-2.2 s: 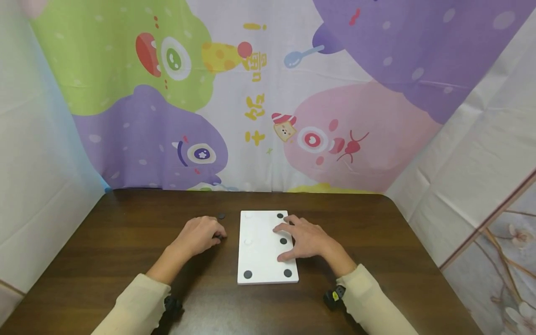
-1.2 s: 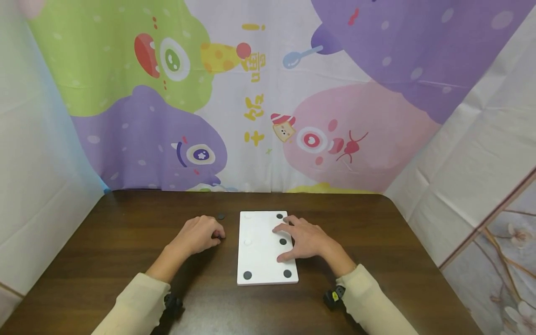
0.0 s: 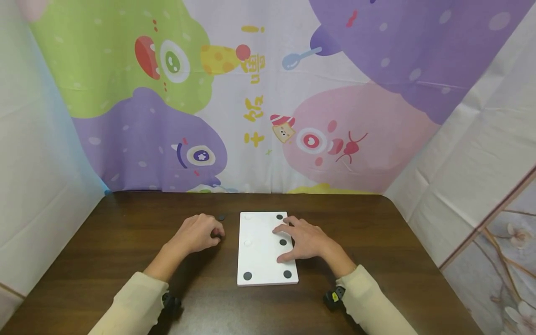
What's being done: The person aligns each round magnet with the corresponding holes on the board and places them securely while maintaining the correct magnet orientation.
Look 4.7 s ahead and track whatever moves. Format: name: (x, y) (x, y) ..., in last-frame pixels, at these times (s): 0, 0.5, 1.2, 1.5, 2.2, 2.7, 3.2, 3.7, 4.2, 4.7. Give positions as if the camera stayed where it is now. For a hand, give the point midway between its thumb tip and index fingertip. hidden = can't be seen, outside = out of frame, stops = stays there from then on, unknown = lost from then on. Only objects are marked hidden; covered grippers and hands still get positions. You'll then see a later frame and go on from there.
round black magnet: (215, 235) (217, 231) (221, 231) (223, 231) (230, 232) (235, 232) (239, 233) (242, 234) (244, 237) (246, 240)
left hand: (221, 236) (221, 230) (225, 231) (227, 231) (232, 231) (236, 231) (240, 231) (243, 233) (245, 235) (247, 239)

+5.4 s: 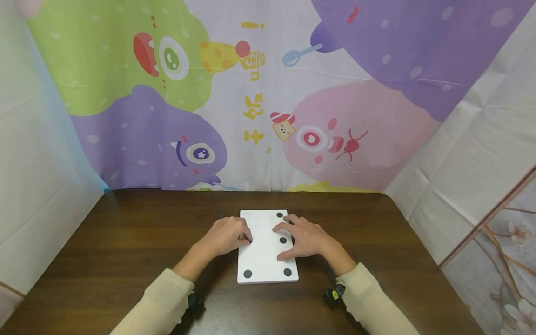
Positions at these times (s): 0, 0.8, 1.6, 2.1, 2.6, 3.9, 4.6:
left hand: (248, 239) (247, 239) (247, 231) (245, 229) (241, 226) (232, 216) (226, 213)

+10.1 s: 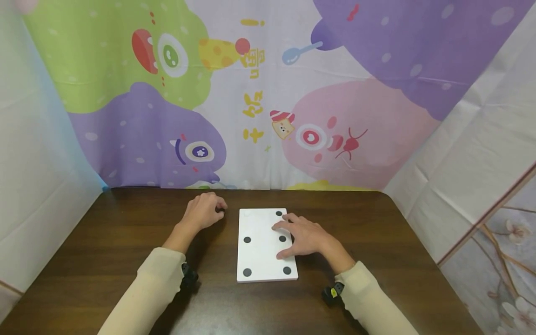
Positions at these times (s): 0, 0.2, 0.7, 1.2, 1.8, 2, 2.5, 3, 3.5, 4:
round black magnet: (221, 210) (222, 210) (225, 209) (229, 208) (234, 209) (236, 209) (240, 209) (243, 209) (246, 211) (248, 213)
left hand: (224, 209) (225, 208) (227, 208) (232, 208) (236, 208) (238, 208) (241, 208) (245, 208) (247, 209) (249, 211)

